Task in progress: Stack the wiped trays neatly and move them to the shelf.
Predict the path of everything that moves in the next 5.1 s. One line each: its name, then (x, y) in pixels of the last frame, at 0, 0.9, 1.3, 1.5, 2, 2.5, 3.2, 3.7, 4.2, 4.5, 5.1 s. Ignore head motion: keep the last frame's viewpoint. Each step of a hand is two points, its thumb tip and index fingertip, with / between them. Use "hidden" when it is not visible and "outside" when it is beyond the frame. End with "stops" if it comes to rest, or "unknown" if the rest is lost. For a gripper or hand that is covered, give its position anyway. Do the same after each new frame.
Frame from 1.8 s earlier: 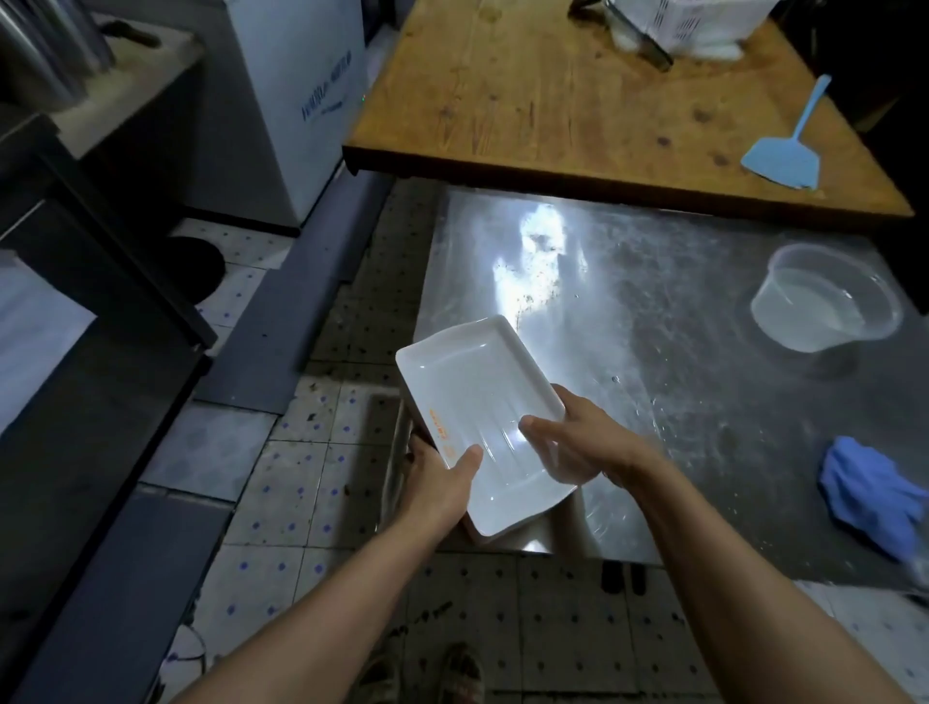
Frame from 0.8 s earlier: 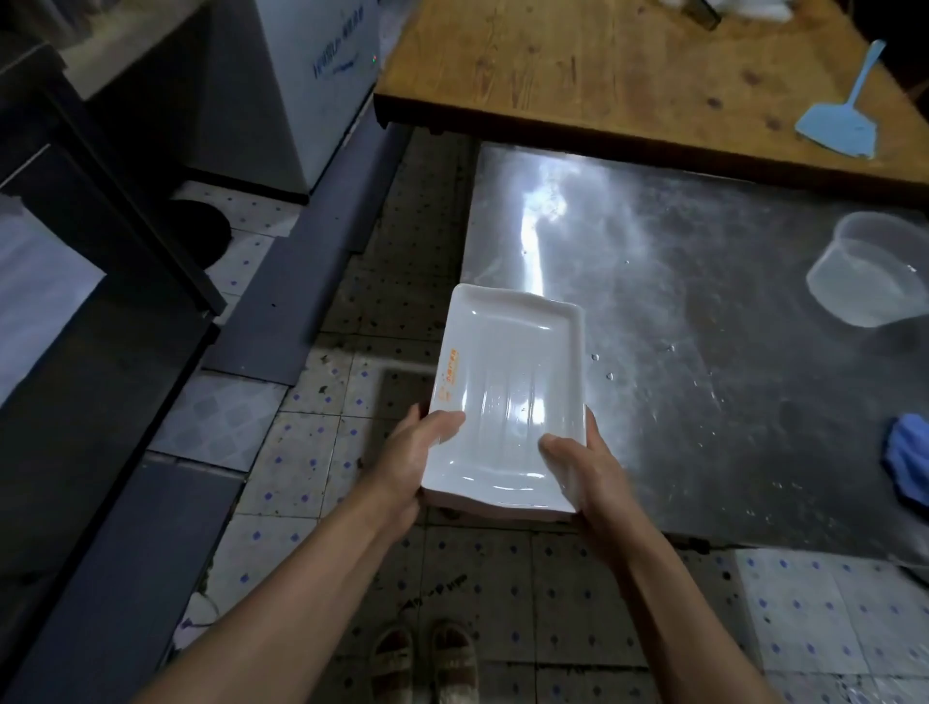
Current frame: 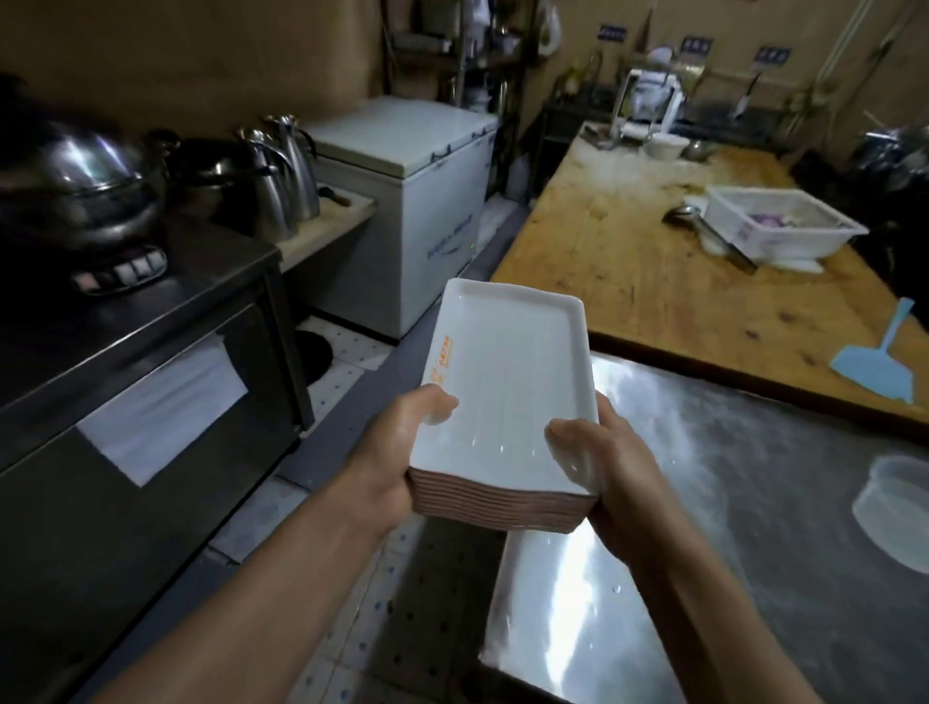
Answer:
stack of white rectangular trays with red undersides: (507, 404) (364, 164) (409, 110) (426, 106) (465, 76) (506, 65) (531, 54) (540, 48) (542, 44) (536, 44) (523, 39)
left hand: (459, 406)/(483, 396) (334, 158)/(350, 156) (386, 104)/(394, 97) (405, 103)/(411, 89) (449, 78)/(451, 59) (493, 69)/(494, 51) (519, 59)/(520, 45) (531, 48)/(532, 38) (535, 48)/(536, 36) (529, 46)/(529, 36) (518, 41)/(516, 30)
right hand: (544, 432)/(540, 381) (384, 173)/(397, 148) (425, 117)/(434, 96) (439, 113)/(447, 95) (473, 87)/(485, 71) (512, 74)/(522, 58) (536, 61)/(542, 47) (546, 54)/(550, 44) (548, 48)/(550, 40) (543, 45)/(544, 38) (528, 43)/(528, 34)

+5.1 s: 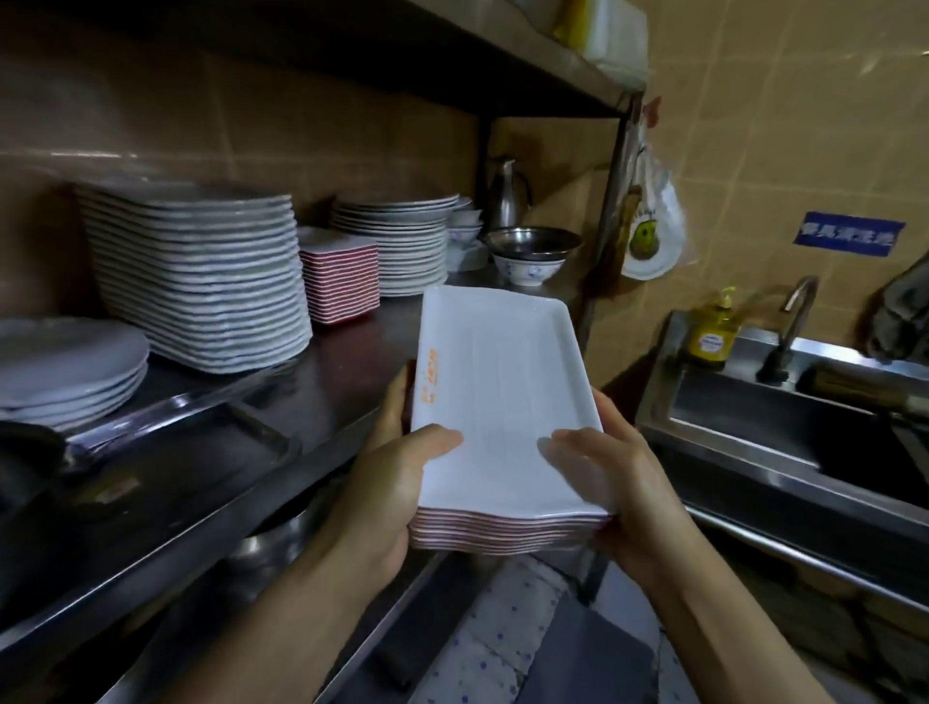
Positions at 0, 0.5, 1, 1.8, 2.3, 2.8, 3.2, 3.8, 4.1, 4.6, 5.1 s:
stack of white rectangular trays with red undersides: (502, 415) (508, 324) (437, 278) (385, 226) (381, 226) (388, 224) (376, 217) (374, 215) (367, 217) (373, 214) (358, 214)
left hand: (457, 435)/(451, 357) (484, 339)/(458, 291) (415, 288)/(394, 251) (371, 226)/(347, 200) (362, 227)/(346, 206) (361, 226)/(356, 205) (350, 218)/(360, 212) (346, 216)/(348, 216) (351, 211)/(360, 213) (395, 249)/(341, 162) (356, 256)/(339, 204)
right hand: (540, 444)/(543, 376) (545, 333)/(515, 296) (469, 273)/(444, 253) (402, 212)/(380, 203) (391, 202)/(379, 204) (419, 204)/(389, 193) (392, 195)/(381, 184) (401, 254)/(394, 187) (387, 255)/(383, 198) (384, 256)/(380, 195) (381, 255)/(366, 192)

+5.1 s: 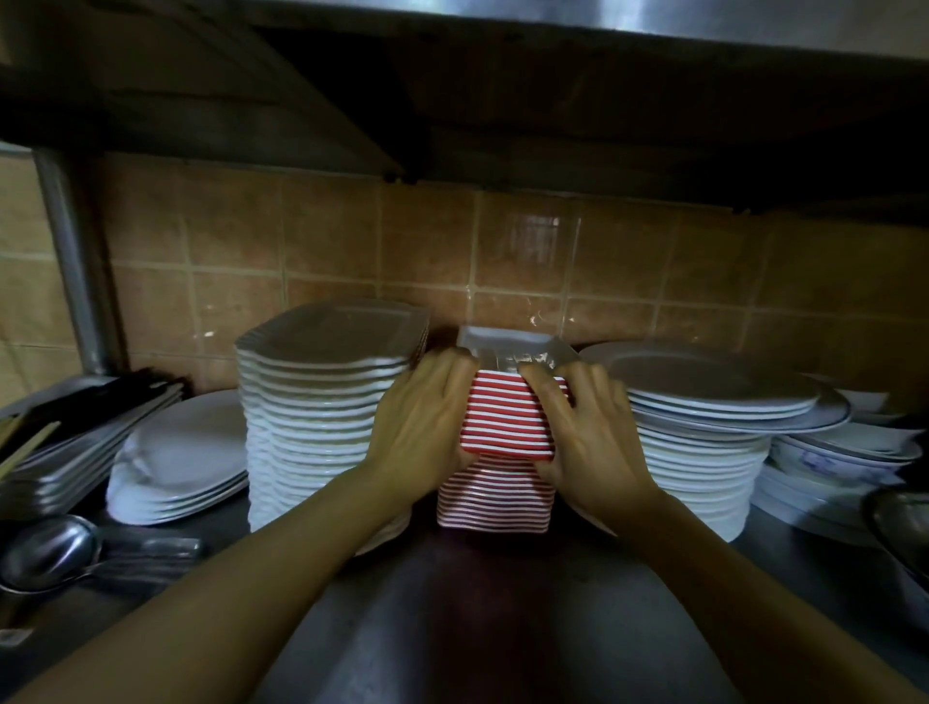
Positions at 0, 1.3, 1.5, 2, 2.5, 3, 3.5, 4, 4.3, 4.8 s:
stack of white rectangular trays with red undersides: (509, 398) (514, 376) (512, 377) (509, 375) (510, 385) (512, 398) (503, 400) (507, 401) (506, 404) (518, 439)
left hand: (474, 460)/(469, 381) (480, 426)/(469, 337) (481, 428)/(468, 338) (478, 427)/(475, 350) (466, 435)/(469, 369) (463, 450)/(470, 381) (523, 426)/(458, 337) (486, 362)/(492, 400) (491, 390)/(495, 404) (485, 417)/(494, 420)
right hand: (538, 468)/(536, 369) (532, 433)/(538, 348) (532, 434)/(538, 350) (532, 449)/(530, 365) (541, 460)/(542, 382) (543, 481)/(549, 396) (538, 483)/(548, 399) (537, 482)/(548, 394) (533, 480)/(547, 396) (544, 519)/(561, 436)

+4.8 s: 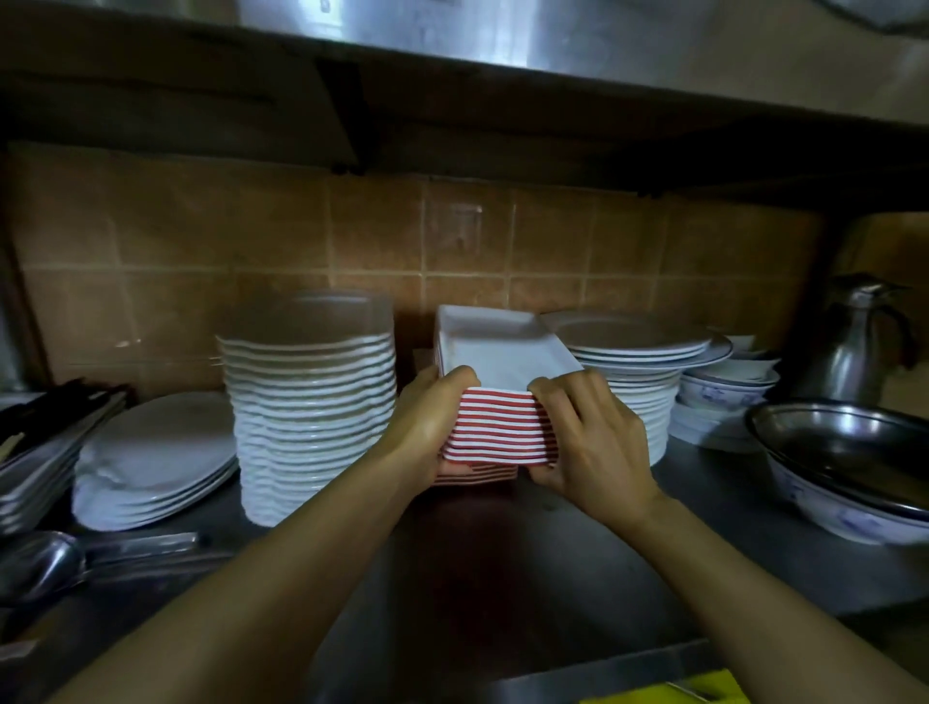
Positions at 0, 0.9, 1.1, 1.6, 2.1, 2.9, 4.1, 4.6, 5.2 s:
stack of white rectangular trays with red undersides: (501, 390) (511, 567) (489, 583) (480, 603) (494, 611) (493, 599) (521, 352) (491, 338) (491, 357)
left hand: (473, 375)/(478, 378) (475, 594)/(467, 564) (454, 611)/(451, 583) (445, 629)/(437, 585) (454, 639)/(429, 585) (423, 591)/(425, 557) (468, 333)/(471, 357) (449, 308)/(455, 336) (448, 337)/(457, 360)
right hand: (527, 453)/(536, 382) (555, 670)/(552, 579) (538, 701)/(525, 596) outside/(517, 612) (570, 577)/(563, 513) (541, 546)/(523, 549) (562, 323)/(552, 333) (527, 310)/(517, 317) (525, 327)/(515, 335)

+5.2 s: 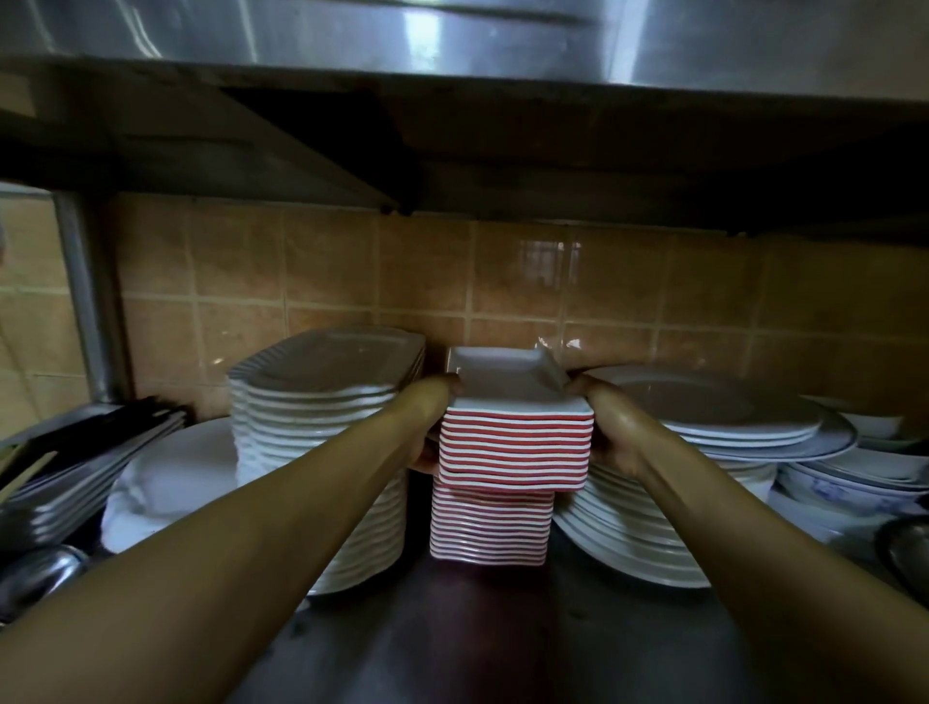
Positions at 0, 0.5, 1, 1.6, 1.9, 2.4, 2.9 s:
stack of white rectangular trays with red undersides: (512, 420) (517, 424) (502, 426) (497, 423) (497, 423) (489, 413) (489, 413)
left hand: (465, 392)/(469, 421) (471, 397)/(472, 423) (473, 398)/(472, 424) (453, 419)/(466, 434) (440, 477)/(438, 432) (461, 483)/(459, 433) (463, 500)/(458, 420)
right hand: (560, 387)/(545, 396) (561, 388)/(550, 405) (518, 509)/(529, 386) (532, 490)/(534, 405) (528, 491)/(534, 403) (515, 481)/(518, 398) (507, 475)/(508, 394)

